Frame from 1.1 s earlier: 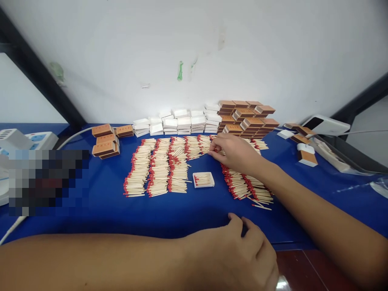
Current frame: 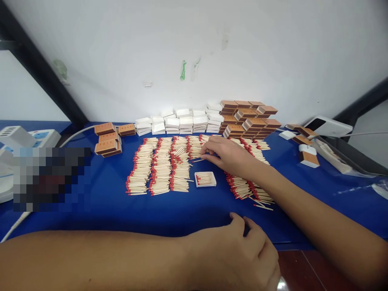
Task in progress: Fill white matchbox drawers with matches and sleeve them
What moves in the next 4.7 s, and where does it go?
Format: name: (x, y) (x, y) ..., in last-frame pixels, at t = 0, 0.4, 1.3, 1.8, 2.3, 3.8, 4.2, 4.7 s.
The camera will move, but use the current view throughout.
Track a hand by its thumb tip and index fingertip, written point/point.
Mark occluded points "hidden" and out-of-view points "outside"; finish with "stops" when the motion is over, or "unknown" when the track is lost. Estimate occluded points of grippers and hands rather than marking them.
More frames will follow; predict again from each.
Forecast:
red-tipped match: (198, 161) (198, 161) (197, 161) (197, 160) (203, 177) hidden hidden hidden
right hand: (203, 155)/(205, 158) (205, 154)/(208, 158) (202, 159)/(205, 164) (203, 158)/(206, 162) (203, 175)/(210, 178) (203, 161)/(198, 160) (202, 162)/(197, 161) (199, 159)/(202, 162)

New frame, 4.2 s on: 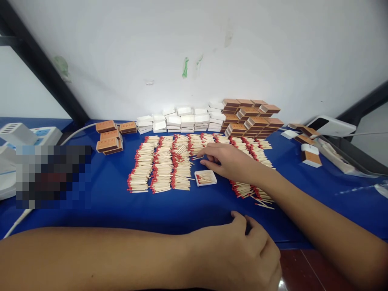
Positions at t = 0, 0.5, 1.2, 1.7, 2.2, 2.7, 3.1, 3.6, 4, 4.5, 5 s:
red-tipped match: (198, 158) (199, 161) (204, 176) hidden hidden hidden hidden hidden hidden hidden hidden
red-tipped match: hidden hidden hidden (188, 161) (188, 161) (206, 177) (206, 179) (205, 179) hidden hidden hidden
right hand: (203, 160)/(198, 159) (201, 157)/(203, 161) (199, 163)/(201, 166) (193, 162)/(196, 165) (197, 163)/(200, 165) (217, 179)/(217, 178) (215, 179)/(217, 180) (207, 172)/(212, 171) (205, 176)/(211, 175) (207, 174)/(211, 178) (213, 152)/(213, 153)

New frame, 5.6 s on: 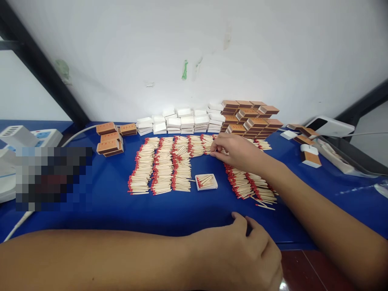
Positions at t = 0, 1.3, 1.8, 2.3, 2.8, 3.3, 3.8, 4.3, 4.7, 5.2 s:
red-tipped match: (209, 153) (210, 158) (204, 170) (205, 180) hidden hidden hidden hidden hidden hidden
red-tipped match: hidden hidden hidden hidden (209, 154) (209, 156) (206, 180) hidden hidden hidden
right hand: (213, 152)/(215, 154) (212, 158)/(217, 161) (207, 169)/(214, 173) (207, 178)/(213, 181) (214, 154)/(216, 156) (213, 155)/(217, 158) (211, 182)/(214, 185) (215, 152)/(215, 155) stops

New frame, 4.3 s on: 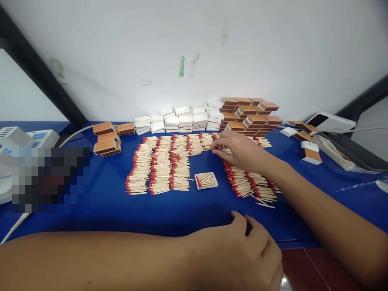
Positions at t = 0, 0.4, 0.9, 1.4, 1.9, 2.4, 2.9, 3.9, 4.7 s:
red-tipped match: hidden (208, 150) (207, 150) (210, 151) (204, 178) hidden hidden hidden hidden
red-tipped match: hidden hidden hidden hidden (198, 158) (198, 158) (196, 158) (204, 177) hidden
right hand: (214, 150)/(214, 153) (213, 149)/(213, 152) (212, 150)/(213, 153) (215, 150)/(217, 154) (209, 177)/(214, 181) (203, 160)/(206, 162) (201, 157)/(198, 159) (205, 174)/(213, 177) (203, 158)/(205, 161)

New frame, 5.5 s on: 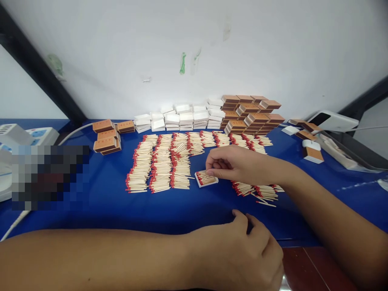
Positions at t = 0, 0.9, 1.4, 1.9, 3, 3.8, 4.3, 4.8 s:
red-tipped match: hidden hidden hidden (201, 155) (204, 172) hidden hidden hidden
right hand: (208, 172)/(213, 175) (208, 171)/(211, 174) (204, 157)/(197, 157) (206, 155)/(202, 157) (206, 170)/(209, 173) (204, 170)/(207, 173) (211, 155)/(212, 158) (202, 150)/(205, 151)

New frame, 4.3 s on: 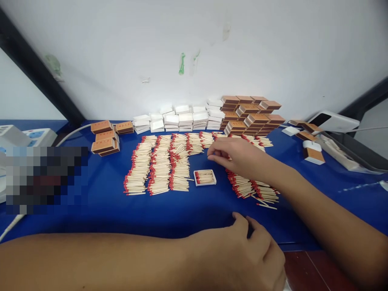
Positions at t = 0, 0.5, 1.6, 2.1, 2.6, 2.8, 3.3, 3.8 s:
red-tipped match: hidden hidden (208, 158) (205, 162) (203, 173) (204, 173) (204, 176) hidden
right hand: (211, 157)/(212, 160) (202, 152)/(204, 153) (214, 159)/(217, 162) (210, 162)/(215, 164) (209, 175)/(214, 176) (209, 171)/(205, 169) (207, 171)/(212, 175) (209, 175)/(213, 176)

